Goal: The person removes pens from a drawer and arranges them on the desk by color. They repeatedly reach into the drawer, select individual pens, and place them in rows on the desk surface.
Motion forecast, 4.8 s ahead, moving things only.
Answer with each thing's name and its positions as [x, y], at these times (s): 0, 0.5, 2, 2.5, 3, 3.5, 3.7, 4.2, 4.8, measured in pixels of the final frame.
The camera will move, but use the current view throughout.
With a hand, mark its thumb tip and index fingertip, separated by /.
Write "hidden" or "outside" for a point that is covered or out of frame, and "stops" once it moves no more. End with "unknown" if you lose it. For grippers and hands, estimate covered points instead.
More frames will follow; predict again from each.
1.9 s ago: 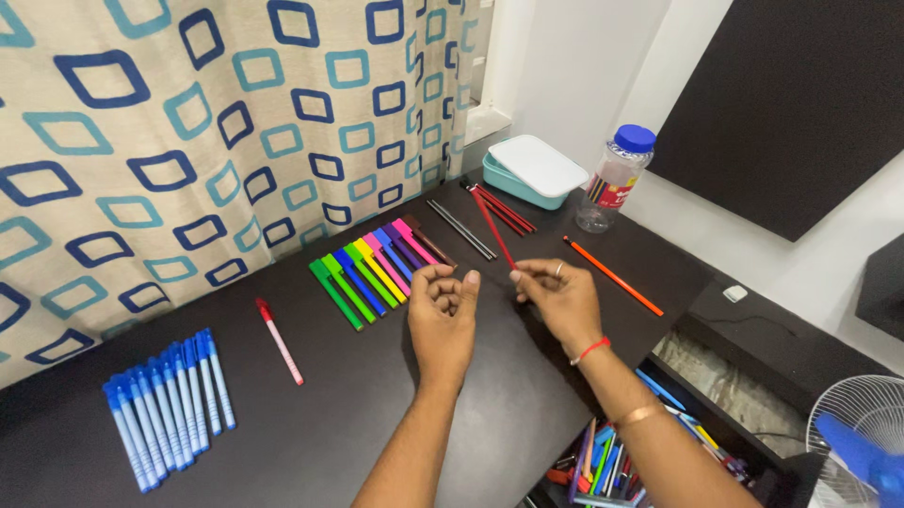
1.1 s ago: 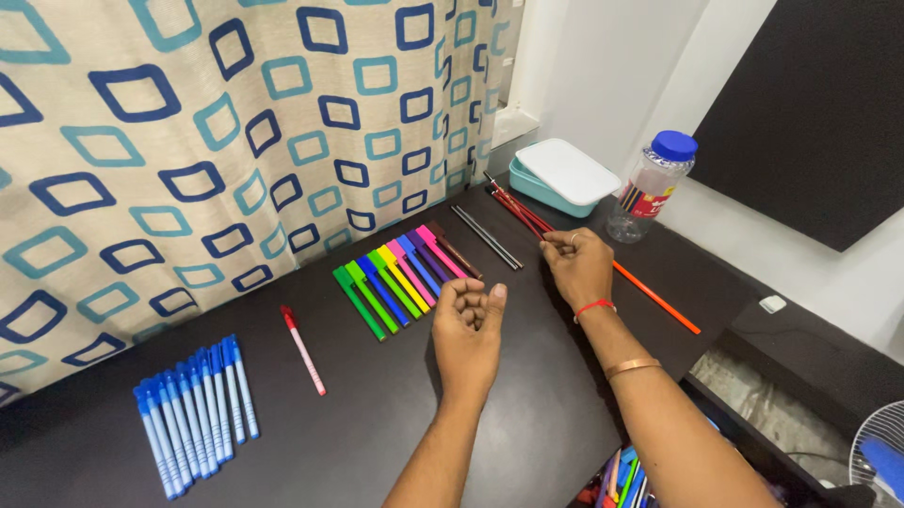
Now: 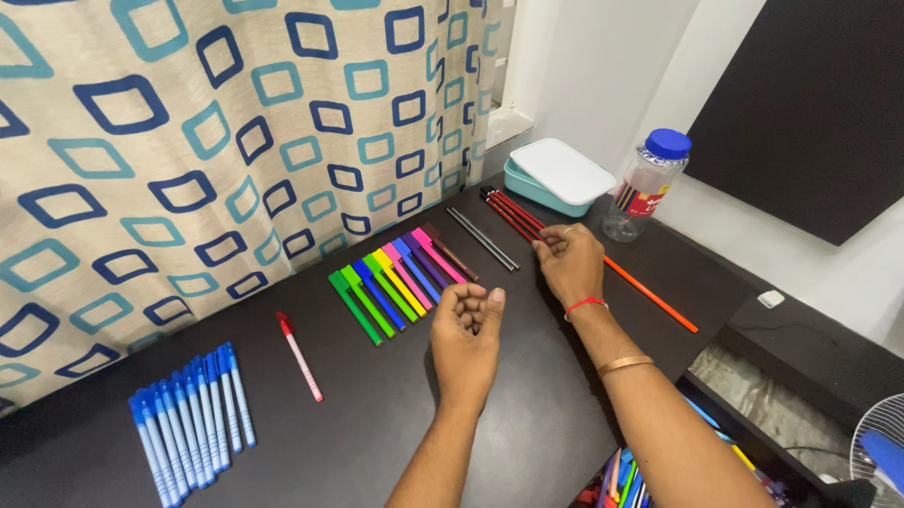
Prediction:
left hand: [501, 293]/[488, 296] [501, 292]/[490, 296] [583, 349]/[567, 331] [651, 329]/[639, 323] [643, 334]/[634, 333] [631, 331]/[627, 338] [633, 332]/[628, 340] stops
right hand: [536, 241]/[543, 233] [539, 240]/[540, 231] [588, 329]/[581, 321] [599, 346]/[593, 339] [615, 354]/[615, 332] [680, 452]/[682, 442] [658, 488]/[651, 476] [629, 499]/[644, 505] [650, 496]/[649, 499]

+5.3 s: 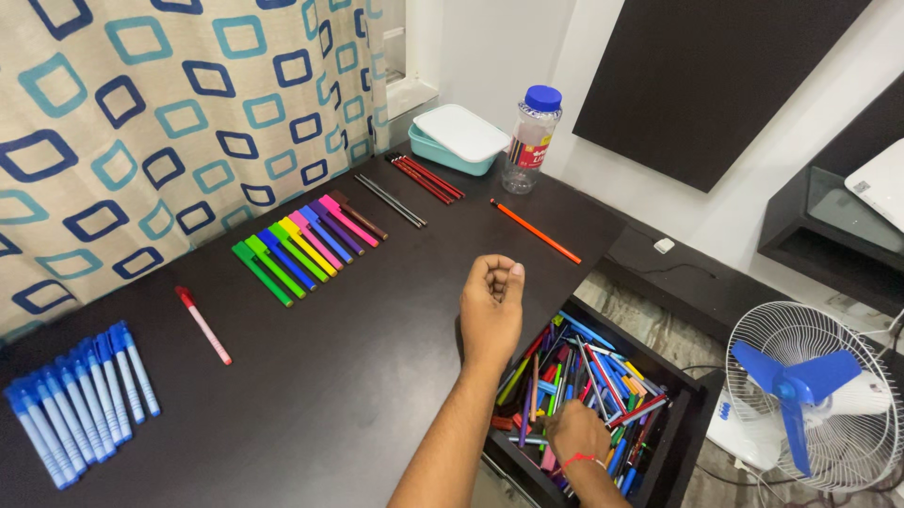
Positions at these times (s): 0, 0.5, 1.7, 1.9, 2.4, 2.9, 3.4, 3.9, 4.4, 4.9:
neon green pencil: [552, 399] [545, 406] [531, 279] [521, 280] [512, 276] [498, 254] [495, 244] [531, 234] [527, 229] [525, 228]
left hand: [521, 266]/[518, 269] [521, 266]/[518, 269] [536, 272]/[533, 269] [525, 265]/[522, 267] [508, 260]/[506, 263] [492, 243]/[491, 249] [490, 233]/[487, 236] [494, 237]/[477, 232] stops
right hand: [542, 422]/[559, 425] [533, 421]/[544, 435] [542, 317]/[544, 312] [535, 305]/[536, 300] [515, 257]/[513, 251] [519, 255]/[517, 258] [515, 267]/[512, 259] [548, 250]/[548, 241] [543, 245]/[543, 237] [543, 241]/[545, 228]

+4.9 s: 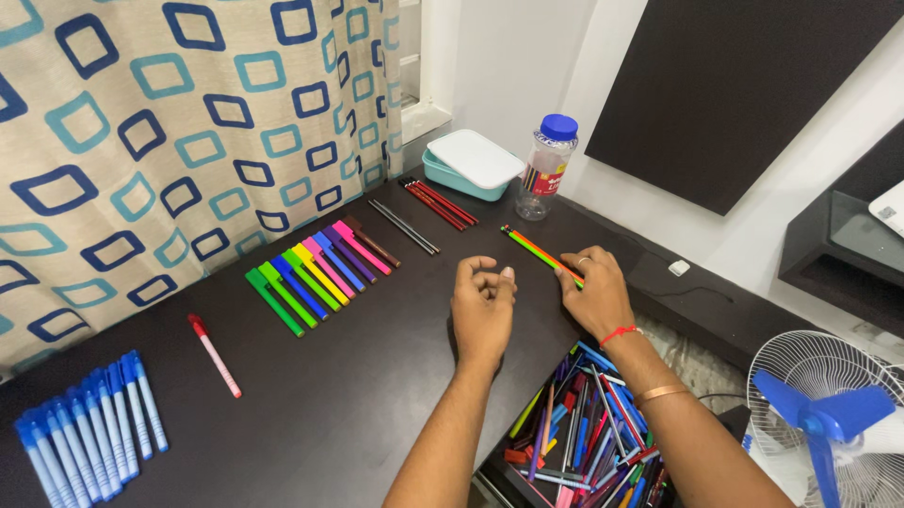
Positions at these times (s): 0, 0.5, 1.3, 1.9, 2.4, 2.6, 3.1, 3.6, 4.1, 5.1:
left hand: [512, 270]/[497, 264] [511, 270]/[496, 264] [538, 284]/[528, 285] [580, 339]/[571, 335] [573, 334]/[564, 334] stops
right hand: [560, 271]/[562, 257] [561, 268]/[558, 256] [569, 326]/[561, 316] [579, 354]/[572, 330] [616, 457]/[606, 447] [615, 485]/[594, 464] [608, 495]/[579, 466] [606, 493]/[589, 469] [605, 492]/[585, 459] [596, 505]/[562, 466]

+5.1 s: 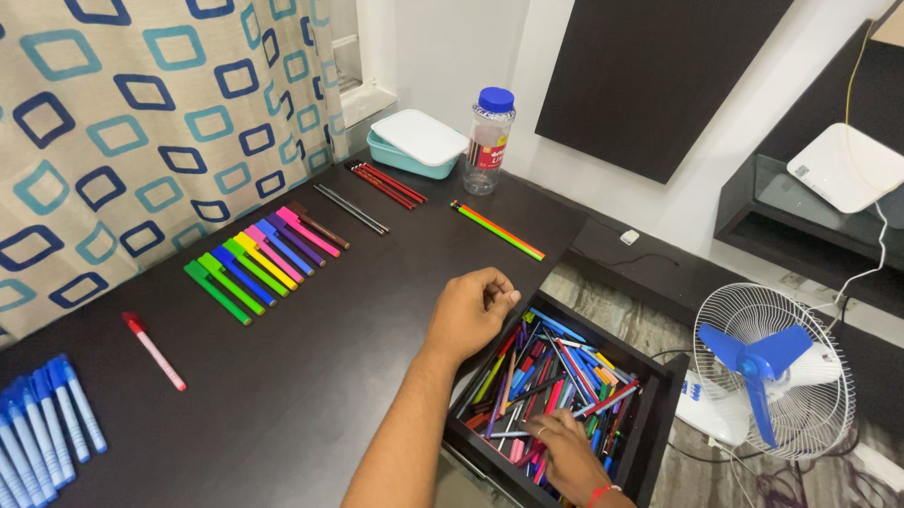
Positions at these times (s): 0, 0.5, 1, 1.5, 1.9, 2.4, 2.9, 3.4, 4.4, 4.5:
right hand: [556, 457]/[523, 424] [548, 450]/[516, 425] [542, 455]/[519, 443] [551, 456]/[519, 427] [549, 452]/[520, 429] [535, 440]/[539, 415] [539, 451]/[514, 431] [544, 449]/[516, 426] [533, 425]/[515, 413] [540, 412]/[528, 398]

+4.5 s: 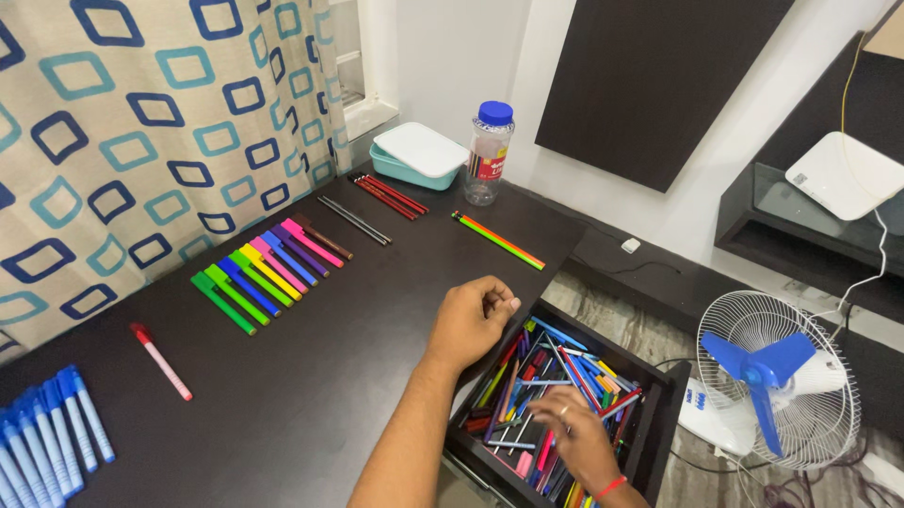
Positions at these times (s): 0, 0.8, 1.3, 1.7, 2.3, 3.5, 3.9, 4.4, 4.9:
red pencil with black end: hidden [529, 320] [479, 279] [421, 263] [420, 264] [384, 196] stops
left hand: [515, 302]/[508, 303] [524, 310]/[516, 290] [465, 264]/[464, 256] [393, 246]/[395, 245] [397, 244]/[399, 246] [400, 236]/[388, 234] [401, 236]/[392, 234] stops
right hand: [542, 419]/[530, 405] [552, 267]/[558, 240] [496, 246]/[493, 231] [461, 293]/[464, 274] [454, 296]/[454, 285] [400, 210]/[401, 205] [400, 213]/[402, 208] [403, 214]/[406, 211] [405, 213]/[410, 209]

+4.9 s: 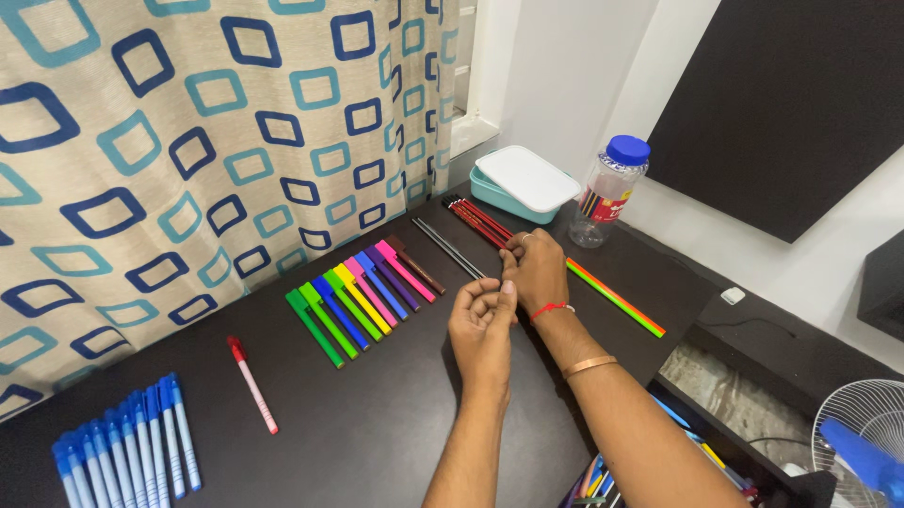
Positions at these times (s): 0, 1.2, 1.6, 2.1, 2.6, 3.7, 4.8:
left hand: [509, 286]/[500, 283] [535, 301]/[522, 297] [541, 319]/[535, 322] [567, 366]/[557, 367] [580, 385]/[566, 390] [574, 382]/[560, 387] [572, 386]/[559, 391]
right hand: [503, 252]/[509, 248] [528, 262]/[525, 258] [531, 304]/[535, 303] [558, 355]/[558, 355] [603, 416]/[596, 400] outside/[606, 490] [711, 433]/[708, 416]

